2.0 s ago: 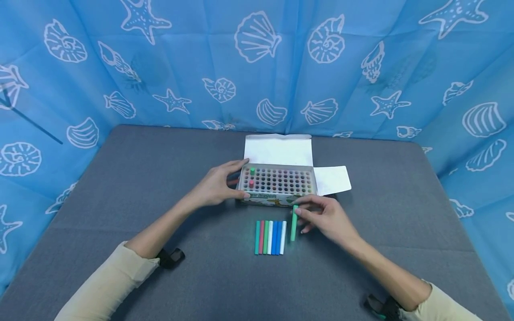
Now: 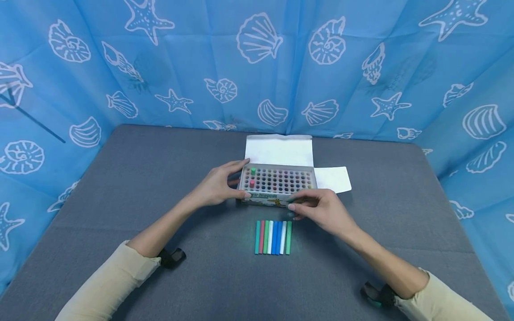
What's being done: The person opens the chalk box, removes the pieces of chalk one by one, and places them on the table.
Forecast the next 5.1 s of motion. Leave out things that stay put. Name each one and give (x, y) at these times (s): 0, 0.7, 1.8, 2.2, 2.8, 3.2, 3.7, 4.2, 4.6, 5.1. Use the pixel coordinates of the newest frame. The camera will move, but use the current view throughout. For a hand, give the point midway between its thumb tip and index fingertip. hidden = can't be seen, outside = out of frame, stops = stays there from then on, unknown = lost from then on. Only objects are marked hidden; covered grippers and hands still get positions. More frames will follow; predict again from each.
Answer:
red chalk stick: (252, 185) (252, 185) (252, 184) (253, 180) (258, 173) (269, 177) (283, 197) (294, 219) (296, 230) (292, 237)
right hand: (294, 205) (270, 180) (255, 184) (256, 177) (265, 162) (276, 167) (290, 184) (299, 206) (301, 216) (298, 222)

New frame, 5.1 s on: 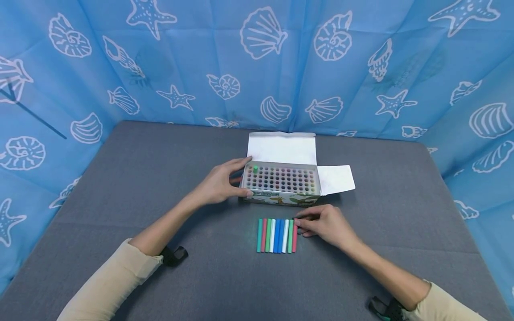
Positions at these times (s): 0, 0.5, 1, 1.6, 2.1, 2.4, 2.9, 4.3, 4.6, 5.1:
green chalk stick: (255, 169) (255, 169) (255, 169) (255, 169) (255, 169) (255, 169) (257, 168) (280, 176) (290, 187) (304, 205)
right hand: (301, 221) (302, 221) (300, 207) (276, 175) (265, 169) (261, 170) (259, 168) (286, 166) (296, 176) (309, 192)

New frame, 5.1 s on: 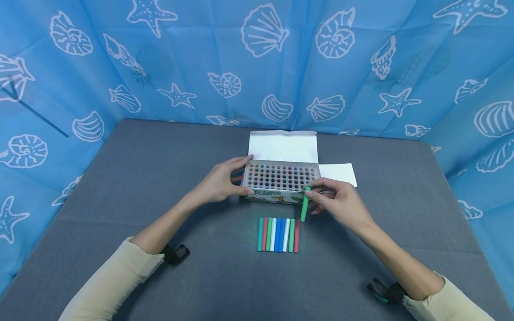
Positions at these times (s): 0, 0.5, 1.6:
green chalk stick: (305, 204) (305, 225) (301, 236)
right hand: (310, 192) (310, 211) (308, 220)

